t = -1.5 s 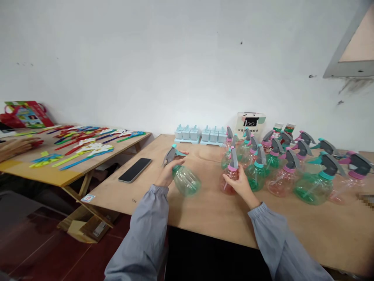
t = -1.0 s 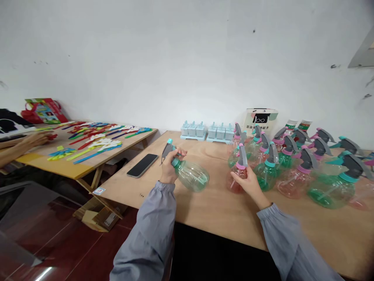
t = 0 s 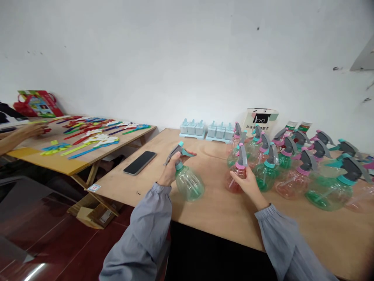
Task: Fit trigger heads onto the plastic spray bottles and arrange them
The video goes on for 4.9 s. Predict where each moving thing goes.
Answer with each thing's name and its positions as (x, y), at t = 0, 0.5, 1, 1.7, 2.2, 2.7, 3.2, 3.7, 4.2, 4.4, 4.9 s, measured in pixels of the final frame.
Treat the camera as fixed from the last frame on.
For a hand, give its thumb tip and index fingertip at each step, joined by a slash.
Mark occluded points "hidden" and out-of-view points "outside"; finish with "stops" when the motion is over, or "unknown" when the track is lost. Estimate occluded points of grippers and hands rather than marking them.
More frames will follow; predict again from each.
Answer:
light green spray bottle: (187, 177) (186, 178) (171, 160) (175, 141) (179, 136) stops
pink spray bottle: (238, 175) (238, 175) (238, 174) (234, 173) (228, 173) (222, 173) (207, 181) (207, 180) (194, 178) (192, 179) (185, 179)
light green spray bottle: (236, 155) (236, 155) (236, 155) (236, 155) (236, 155) (236, 155) (236, 155) (236, 155) (238, 155) (233, 156) (224, 164)
left hand: (179, 151)/(187, 155) (178, 150)/(187, 160) (179, 146)/(175, 144) (180, 149)/(171, 142) (183, 141)/(173, 137) unknown
right hand: (231, 171)/(234, 167) (230, 171)/(234, 167) (231, 171)/(235, 168) (227, 173)/(230, 168) (224, 179)/(231, 166) (219, 178)/(223, 169) (217, 173)/(215, 166) (211, 179)/(213, 163) (231, 157)/(248, 150) (226, 160)/(241, 152) (219, 169)/(230, 157)

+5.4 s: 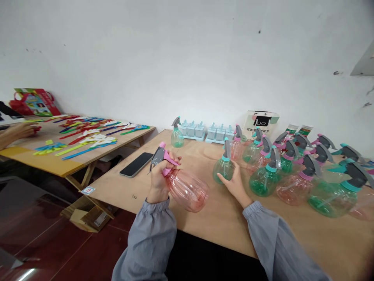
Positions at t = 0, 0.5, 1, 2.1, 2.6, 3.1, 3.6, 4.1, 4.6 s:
pink spray bottle: (182, 184) (178, 179) (172, 178) (160, 157) (168, 144) stops
light green spray bottle: (223, 167) (223, 168) (223, 168) (221, 169) (218, 170) (205, 175) (197, 172) (195, 177) (198, 176)
pink spray bottle: (236, 145) (236, 145) (236, 145) (236, 145) (236, 145) (236, 145) (236, 144) (233, 163) (235, 171)
left hand: (173, 165)/(172, 160) (167, 162)/(164, 157) (161, 162)/(160, 160) (166, 154)/(157, 148) (172, 142)/(160, 134) (218, 163)/(213, 147) (202, 155)/(199, 147) (192, 154)/(197, 149) (190, 158)/(193, 155)
right hand: (219, 173)/(230, 160) (219, 173)/(229, 160) (218, 173)/(230, 160) (216, 175)/(228, 162) (214, 176)/(224, 163) (209, 183)/(212, 167) (228, 140)/(242, 137) (225, 166)/(236, 156) (227, 171)/(239, 160)

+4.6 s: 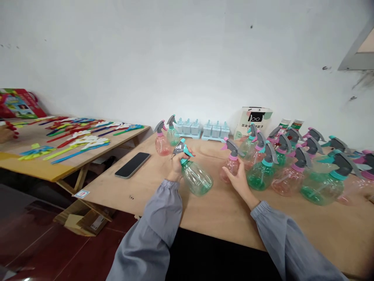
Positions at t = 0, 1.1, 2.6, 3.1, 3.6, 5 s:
light green spray bottle: (195, 173) (196, 171) (150, 153) stops
pink spray bottle: (230, 166) (227, 166) (226, 166) (219, 166) (205, 171) (201, 174)
dark green spray bottle: (262, 171) (262, 171) (262, 171) (262, 171) (262, 171) (233, 173)
left hand: (186, 156)/(189, 153) (185, 155)/(186, 151) (146, 138)/(130, 132) (225, 165)/(212, 144) (208, 151)/(206, 145) (193, 144)/(196, 148)
right hand: (223, 168)/(234, 156) (222, 169)/(231, 158) (220, 170)/(229, 159) (217, 175)/(221, 159) (278, 162)/(299, 158) (228, 171)/(239, 157)

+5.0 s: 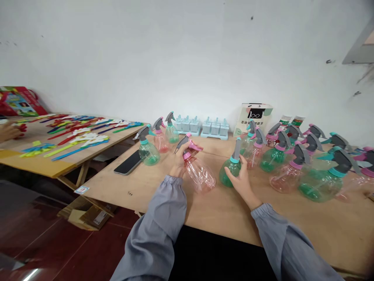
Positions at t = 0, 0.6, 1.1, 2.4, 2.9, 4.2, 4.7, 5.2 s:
pink spray bottle: (198, 170) (197, 172) (177, 169) (131, 164) stops
dark green spray bottle: (231, 169) (230, 170) (231, 169) (225, 169) (216, 175) (209, 170) stops
pink spray bottle: (254, 151) (254, 151) (254, 151) (254, 151) (254, 151) (231, 157) stops
left hand: (190, 141)/(193, 144) (189, 140)/(194, 146) (176, 144)/(176, 143) (116, 161)/(113, 152) (231, 159)/(224, 147) (201, 153)/(202, 143) unknown
right hand: (225, 167)/(237, 154) (225, 168)/(237, 154) (225, 167)/(237, 154) (224, 169)/(228, 160) (221, 172)/(222, 161) (221, 167)/(234, 155) stops

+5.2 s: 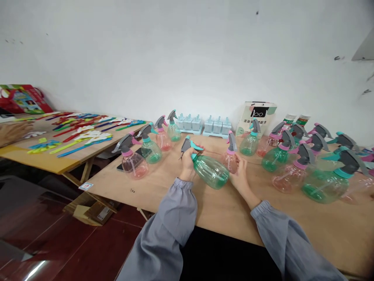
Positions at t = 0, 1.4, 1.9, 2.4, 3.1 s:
dark green spray bottle: (208, 168) (185, 153) (184, 143) (188, 132) (192, 129)
pink spray bottle: (232, 158) (229, 160) (228, 161) (228, 160) (223, 162)
left hand: (197, 151)/(197, 147) (192, 144)/(181, 133) (187, 146)/(179, 138) (190, 137)/(183, 133) (226, 162)/(221, 142)
right hand: (221, 167)/(233, 154) (222, 167)/(233, 155) (221, 167)/(232, 155) (220, 168)/(231, 155) (216, 171)/(226, 155)

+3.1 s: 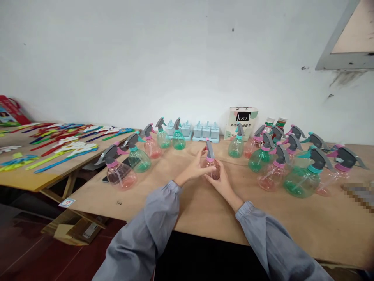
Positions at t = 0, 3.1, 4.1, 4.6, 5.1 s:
pink spray bottle: (211, 165) (175, 163) (168, 147) stops
light green spray bottle: (236, 144) (224, 163) (220, 166) (214, 170) (199, 171)
left hand: (213, 166)/(208, 147) (179, 150)/(181, 143) (177, 150)/(164, 141) (207, 160)/(197, 144) (194, 155)/(196, 146)
right hand: (205, 175)/(214, 159) (221, 165)/(229, 156) (217, 168)/(225, 158) (210, 175)/(217, 161) (300, 160)/(318, 156)

